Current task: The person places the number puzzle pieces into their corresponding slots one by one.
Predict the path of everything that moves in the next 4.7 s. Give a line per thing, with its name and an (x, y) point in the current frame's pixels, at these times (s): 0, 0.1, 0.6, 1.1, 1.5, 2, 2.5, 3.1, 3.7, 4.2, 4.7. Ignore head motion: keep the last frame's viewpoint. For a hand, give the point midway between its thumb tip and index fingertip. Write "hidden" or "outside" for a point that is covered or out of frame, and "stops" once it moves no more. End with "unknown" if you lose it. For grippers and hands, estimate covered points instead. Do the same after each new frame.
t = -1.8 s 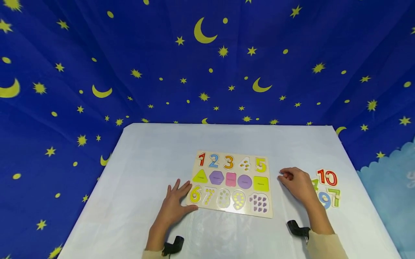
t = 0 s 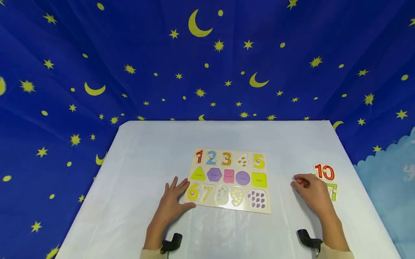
orange number 8 puzzle piece: hidden hidden (309, 197) (309, 197) (309, 197) (308, 197) (305, 195) (298, 191) (290, 189) (283, 190) (276, 190)
right hand: (292, 182) (295, 183) (301, 183) (306, 190) (307, 197) (307, 197) (304, 195) (299, 190) (290, 188) (283, 189) (276, 190)

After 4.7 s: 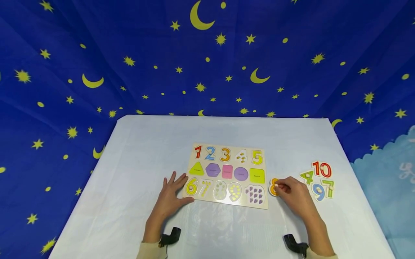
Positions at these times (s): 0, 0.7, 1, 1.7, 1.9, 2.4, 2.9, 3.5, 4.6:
orange number 8 puzzle piece: (275, 187) (270, 186) (267, 186) (258, 185) (254, 185) (246, 184) (238, 185) (231, 187) (220, 190)
right hand: (275, 186) (269, 185) (266, 186) (256, 185) (253, 185) (245, 184) (237, 185) (230, 186) (219, 188)

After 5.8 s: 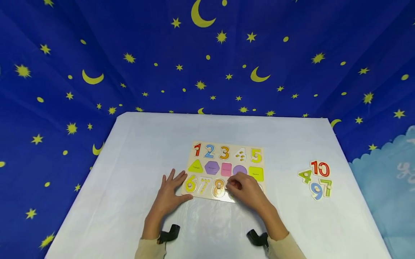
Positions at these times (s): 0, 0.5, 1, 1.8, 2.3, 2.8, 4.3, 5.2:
right hand: (226, 186) (238, 185) (254, 183) (277, 179) (289, 178) (298, 176) (306, 175) (299, 174)

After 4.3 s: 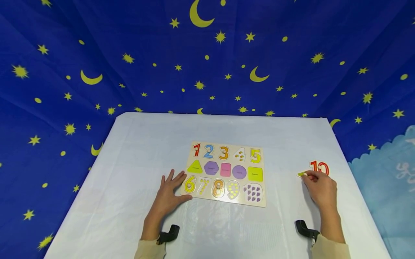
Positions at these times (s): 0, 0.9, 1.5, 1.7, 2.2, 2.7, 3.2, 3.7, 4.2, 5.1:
green number 4 puzzle piece: (305, 175) (297, 174) (292, 173) (289, 172) (283, 169) (280, 166) (277, 165) (274, 163) (269, 162) (261, 160)
right hand: (305, 175) (299, 174) (293, 173) (290, 171) (283, 168) (281, 166) (277, 165) (273, 163) (268, 161) (260, 160)

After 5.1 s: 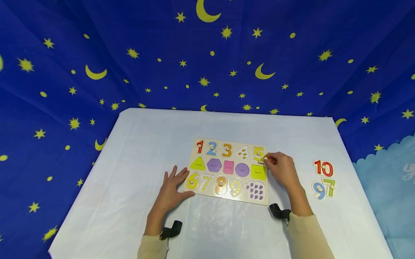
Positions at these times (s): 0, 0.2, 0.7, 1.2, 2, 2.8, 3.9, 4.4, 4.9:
green number 4 puzzle piece: (265, 159) (263, 158) (255, 155) (249, 153) (244, 152) stops
right hand: (264, 159) (262, 158) (255, 155) (250, 154) (243, 152) (242, 153) (255, 156) (273, 164) (279, 166)

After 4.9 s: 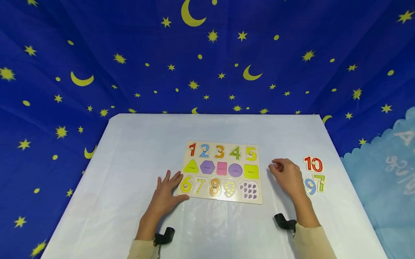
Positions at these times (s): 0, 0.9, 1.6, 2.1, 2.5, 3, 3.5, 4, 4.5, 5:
blue number 9 puzzle piece: (311, 186) (311, 186) (311, 186) (311, 186) (311, 186) (311, 186) (310, 185) (308, 183) (301, 181) (294, 180)
right hand: (270, 165) (278, 171) (283, 174) (289, 176) (296, 179) (309, 186) (312, 186) (308, 184) (302, 180) (295, 180)

